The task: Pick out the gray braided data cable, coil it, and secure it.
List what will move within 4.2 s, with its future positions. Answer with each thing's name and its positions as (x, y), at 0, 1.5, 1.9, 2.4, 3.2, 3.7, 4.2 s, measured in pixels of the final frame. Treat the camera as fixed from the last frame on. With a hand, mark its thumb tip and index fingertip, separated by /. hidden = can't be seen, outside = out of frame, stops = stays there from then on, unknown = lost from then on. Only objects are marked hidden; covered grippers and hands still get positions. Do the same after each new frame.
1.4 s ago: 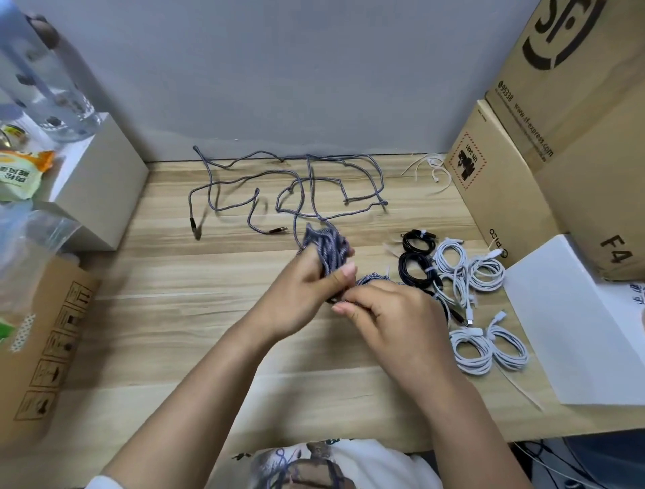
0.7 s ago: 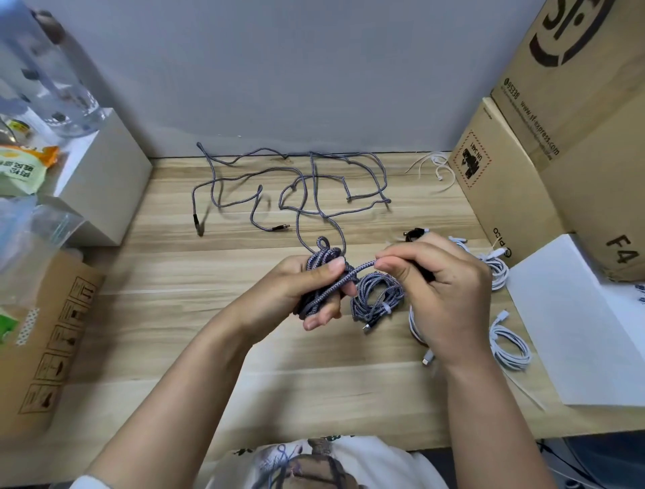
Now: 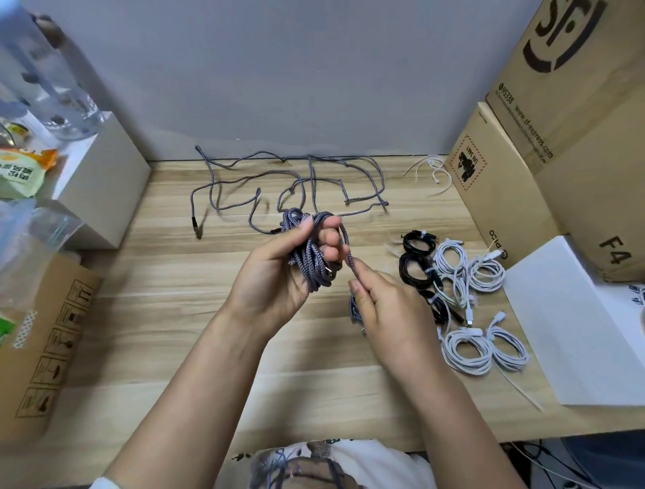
gray braided data cable: (310, 252) (311, 264) (336, 303) (361, 277) (357, 250) (361, 205) (356, 188)
left hand: (315, 219)/(349, 224) (331, 246)/(343, 268) (344, 245)/(357, 314) (356, 220)/(361, 297) (340, 221)/(374, 254) (356, 192)/(369, 217) (351, 175)/(361, 196)
right hand: (351, 281)/(339, 249) (342, 270)/(349, 277) (333, 336)/(311, 246) (336, 254)/(340, 252) (369, 208)/(360, 218) (364, 166)/(348, 187) (422, 185)/(431, 180)

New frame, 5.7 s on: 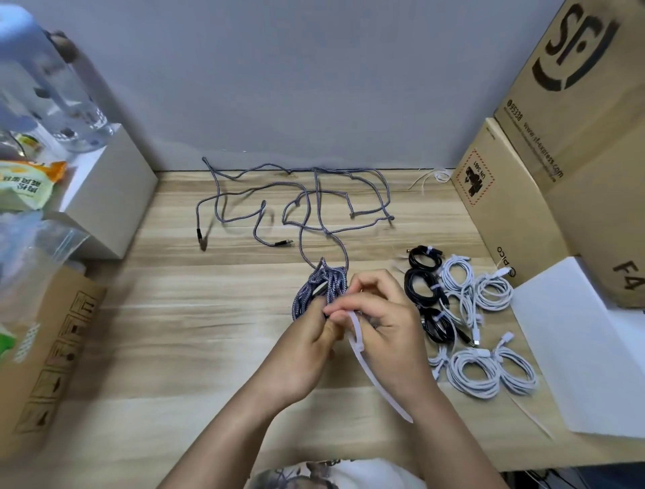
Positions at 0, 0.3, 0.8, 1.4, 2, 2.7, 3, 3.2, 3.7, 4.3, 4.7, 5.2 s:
gray braided data cable: (319, 289) (326, 291) (339, 295) (349, 295) (328, 281) (340, 287) (341, 287) (341, 284) (340, 285) (333, 287) (332, 297) (320, 276)
white plastic cable tie: (371, 371) (366, 375) (338, 368) (321, 353) (321, 277) (324, 292) (333, 292) (332, 299) (335, 302) (328, 293) (325, 299) (319, 309)
left hand: (340, 307)/(344, 314) (349, 307)/(352, 316) (336, 299)/(352, 291) (346, 315)/(350, 293) (327, 282)/(329, 308) (338, 283)/(335, 319) (338, 286)/(342, 315) (341, 289)/(337, 316) (344, 292)/(340, 318) (356, 310)/(340, 324) (345, 319)/(369, 278) (330, 304)/(337, 298)
right hand: (328, 307)/(322, 295) (365, 307)/(344, 287) (359, 301)/(377, 320) (351, 334)/(352, 330) (347, 303)/(336, 329) (350, 312)/(347, 337) (362, 312)/(353, 341) (354, 310)/(359, 341) (357, 315)/(350, 334) (341, 307)/(355, 347) (335, 290)/(336, 297) (323, 332)/(322, 357)

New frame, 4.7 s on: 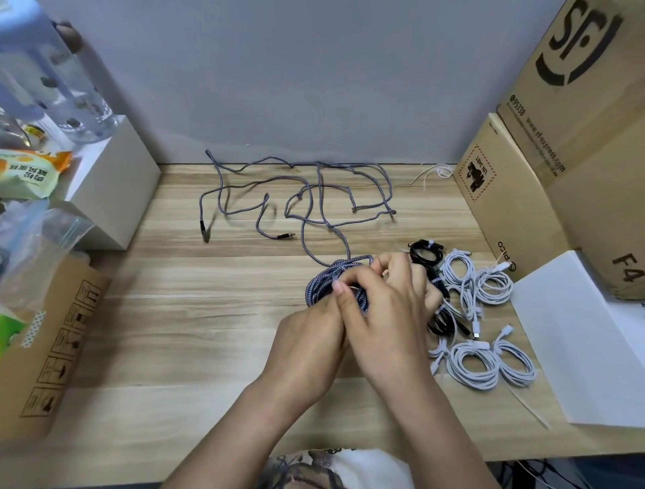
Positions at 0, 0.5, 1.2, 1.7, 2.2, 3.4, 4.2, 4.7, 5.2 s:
gray braided data cable: (335, 284) (323, 264) (331, 268) (319, 269) (330, 279) (351, 282) (363, 303) (366, 308) (364, 311)
white plastic cable tie: (329, 283) (323, 290) (341, 307) (338, 307) (337, 303) (339, 284) (353, 291) (370, 326) (369, 337)
left hand: (347, 306)/(371, 266) (333, 291)/(340, 286) (337, 313)/(339, 277) (335, 290)/(333, 263) (355, 305)/(349, 303) (349, 278)/(351, 307) (374, 308)/(374, 329) (371, 342)/(380, 334) (372, 357)/(368, 347)
right hand: (338, 277)/(339, 284) (328, 312)/(326, 337) (346, 307)/(338, 344) (342, 317)/(345, 293) (347, 320)/(344, 260) (353, 303)/(339, 304) (356, 292)/(363, 314) (382, 324)/(400, 332) (370, 336)/(398, 339)

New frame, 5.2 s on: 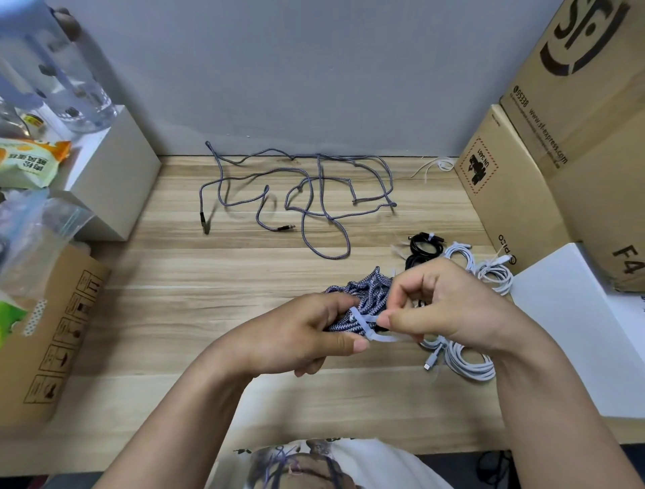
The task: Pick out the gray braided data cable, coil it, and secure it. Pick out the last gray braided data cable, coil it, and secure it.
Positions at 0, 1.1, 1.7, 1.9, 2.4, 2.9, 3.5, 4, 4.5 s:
gray braided data cable: (363, 300) (369, 299) (348, 283) (333, 276) (329, 281) (325, 280) (319, 274) (371, 340) (393, 347)
white plastic cable tie: (368, 326) (377, 314) (355, 285) (341, 276) (341, 271) (338, 280) (323, 295) (337, 369) (379, 390)
left hand: (371, 345)/(367, 335) (364, 290)/(366, 330) (356, 284)/(373, 274) (343, 273)/(368, 269) (343, 282)/(362, 274) (341, 280)/(380, 285) (311, 261)/(335, 269) (379, 333)/(372, 343) (383, 345)/(381, 344)
right hand: (368, 324)/(396, 327) (377, 315)/(404, 314) (350, 291)/(357, 263) (340, 295)/(346, 241) (344, 272)/(344, 281) (358, 281)/(346, 291) (363, 292)/(351, 293) (378, 326)/(376, 317) (401, 332)/(412, 322)

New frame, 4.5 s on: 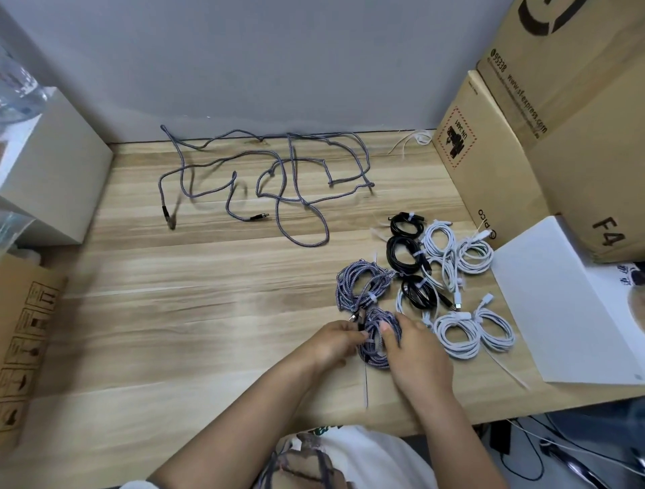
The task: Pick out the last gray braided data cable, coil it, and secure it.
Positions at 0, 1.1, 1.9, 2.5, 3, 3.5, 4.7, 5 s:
gray braided data cable: (277, 176) (259, 161) (268, 171) (273, 201) (284, 186) (273, 207) (253, 227) (256, 227)
white plastic cable tie: (366, 378) hidden hidden (357, 393) stops
left hand: (367, 333)/(364, 333) (252, 285)/(238, 269) (280, 270)/(291, 266) (273, 272)/(272, 291) (238, 185)/(245, 218) (231, 194)/(252, 184) (233, 188)/(283, 180) (231, 181)/(263, 167)
right hand: (384, 319)/(396, 307) (253, 218)/(248, 215) (234, 307)/(235, 297) (262, 245)/(281, 243) (260, 200)/(267, 226) (233, 282)/(237, 292) (262, 196)/(250, 227) (247, 260)/(250, 289)

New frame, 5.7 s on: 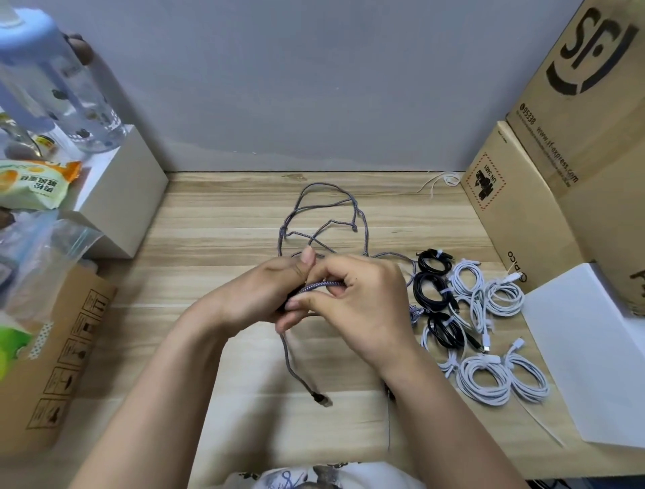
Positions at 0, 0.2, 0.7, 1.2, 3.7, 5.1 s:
gray braided data cable: (312, 277) (300, 275) (296, 268) (294, 296) (306, 263) (309, 262)
left hand: (321, 246)/(328, 316) (301, 238)/(334, 326) (293, 212)/(325, 190) (313, 268)/(313, 280) (278, 160)/(319, 156) (288, 175)/(312, 159)
right hand: (285, 293)/(303, 280) (293, 260)/(311, 253) (291, 276)/(283, 301) (288, 296)/(287, 314) (296, 291)/(306, 313) (296, 281)/(300, 324)

